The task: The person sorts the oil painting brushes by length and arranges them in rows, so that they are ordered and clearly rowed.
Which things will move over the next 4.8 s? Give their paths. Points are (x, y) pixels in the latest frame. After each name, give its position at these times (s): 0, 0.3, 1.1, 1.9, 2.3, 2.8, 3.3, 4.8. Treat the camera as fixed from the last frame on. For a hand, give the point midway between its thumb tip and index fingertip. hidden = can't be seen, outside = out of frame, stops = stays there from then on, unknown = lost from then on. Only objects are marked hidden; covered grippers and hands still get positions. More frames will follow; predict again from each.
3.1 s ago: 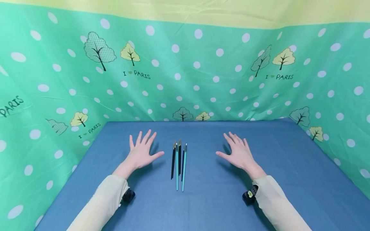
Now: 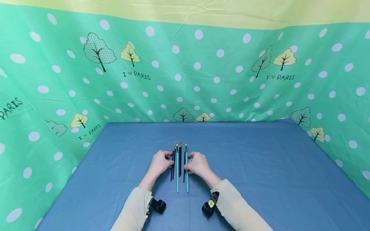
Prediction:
teal-handled paintbrush: (187, 169) (191, 165) (201, 150) (206, 144) stops
right hand: (184, 162) (188, 159) (200, 145) (204, 140) (203, 140) (203, 140) (203, 140) (181, 156)

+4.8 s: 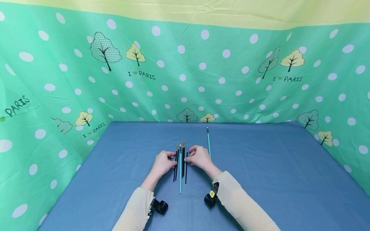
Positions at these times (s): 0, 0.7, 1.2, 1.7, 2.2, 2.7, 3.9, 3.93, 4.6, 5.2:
thin dark blue paintbrush: (187, 166) (187, 166) (188, 166) (188, 166) (190, 166) (191, 166) (203, 176) (204, 176) (212, 184) (216, 187)
right hand: (184, 157) (184, 158) (184, 158) (184, 158) (185, 158) (187, 158) (200, 165) (201, 165) (208, 172) (211, 178)

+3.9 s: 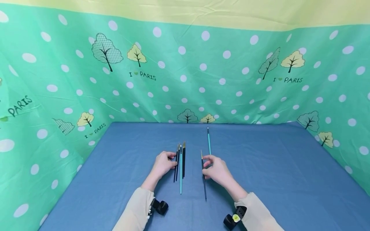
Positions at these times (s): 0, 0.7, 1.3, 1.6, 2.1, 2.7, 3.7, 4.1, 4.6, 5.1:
thin dark blue paintbrush: (204, 176) (212, 184) (216, 188) (216, 189) (215, 189) (215, 189) (212, 168) stops
right hand: (201, 165) (208, 173) (212, 178) (212, 179) (212, 180) (211, 176) (187, 161) (182, 158) stops

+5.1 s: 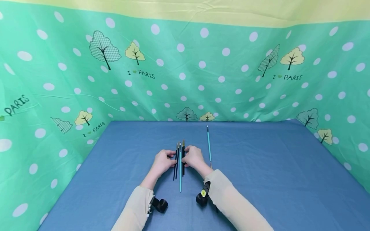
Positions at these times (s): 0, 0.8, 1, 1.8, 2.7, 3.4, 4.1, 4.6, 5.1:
black paintbrush with gold ferrule: (184, 158) (185, 158) (187, 158) (194, 161) (210, 172) (218, 180) (220, 186) stops
right hand: (180, 156) (182, 156) (184, 156) (192, 159) (208, 166) (216, 177) (216, 183) stops

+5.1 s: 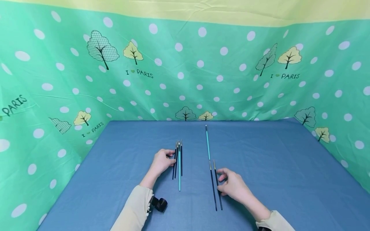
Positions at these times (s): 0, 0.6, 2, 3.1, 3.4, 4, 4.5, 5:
black fine-tipped paintbrush: (182, 158) (182, 158) (182, 158) (183, 157) (183, 157) (186, 159) (191, 163) (200, 166)
right hand: (215, 181) (202, 167) (178, 158) (180, 158) (180, 159) (183, 160) (189, 164) (199, 166)

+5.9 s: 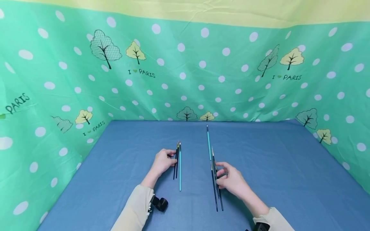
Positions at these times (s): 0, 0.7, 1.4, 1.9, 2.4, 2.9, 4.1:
black fine-tipped paintbrush: (216, 173) (224, 181) (225, 185) (224, 185) (224, 186) (223, 180) (223, 180)
right hand: (214, 174) (222, 184) (224, 187) (224, 187) (224, 188) (219, 180) (180, 166)

